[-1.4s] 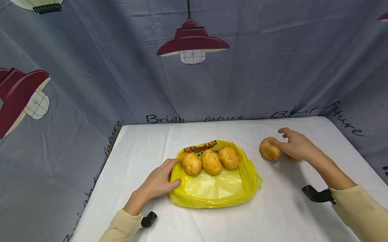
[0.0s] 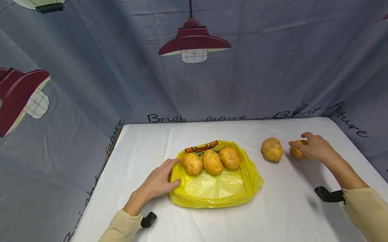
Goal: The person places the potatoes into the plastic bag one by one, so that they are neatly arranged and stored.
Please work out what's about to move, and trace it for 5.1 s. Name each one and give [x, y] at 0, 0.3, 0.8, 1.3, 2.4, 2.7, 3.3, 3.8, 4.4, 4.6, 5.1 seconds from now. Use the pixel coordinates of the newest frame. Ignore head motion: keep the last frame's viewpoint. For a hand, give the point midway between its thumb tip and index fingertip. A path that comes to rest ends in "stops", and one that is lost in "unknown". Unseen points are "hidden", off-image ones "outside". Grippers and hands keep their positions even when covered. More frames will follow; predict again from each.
smooth oval yellow potato: [299, 149] [302, 145] [304, 142] [305, 142] [311, 141] [307, 142] [286, 147] [266, 152] [242, 168] [238, 174] [236, 187]
right hand: [304, 141] [305, 141] [308, 141] [309, 141] [314, 140] [308, 141] [283, 144] [262, 151] [241, 172] [239, 177] [241, 189]

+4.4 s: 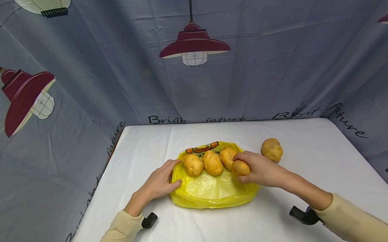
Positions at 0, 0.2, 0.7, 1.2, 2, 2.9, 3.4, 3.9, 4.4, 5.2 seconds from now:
smooth oval yellow potato: [242, 168] [238, 174] [236, 187] stops
right hand: [241, 171] [239, 177] [241, 189] [238, 189] [236, 185] [249, 161] [259, 150] [264, 140] [270, 133] [276, 137]

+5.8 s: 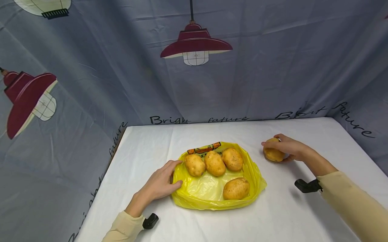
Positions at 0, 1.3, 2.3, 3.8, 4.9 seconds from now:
lumpy yellow potato: [274, 150] [266, 147] [250, 148] [213, 178] [204, 190]
right hand: [274, 141] [268, 138] [250, 141] [209, 177] [203, 193]

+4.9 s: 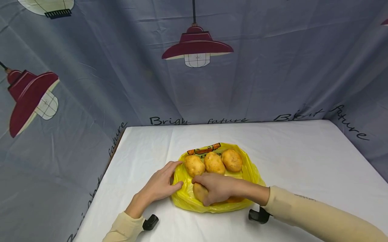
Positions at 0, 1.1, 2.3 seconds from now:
right hand: [203, 194] [202, 194] [208, 169]

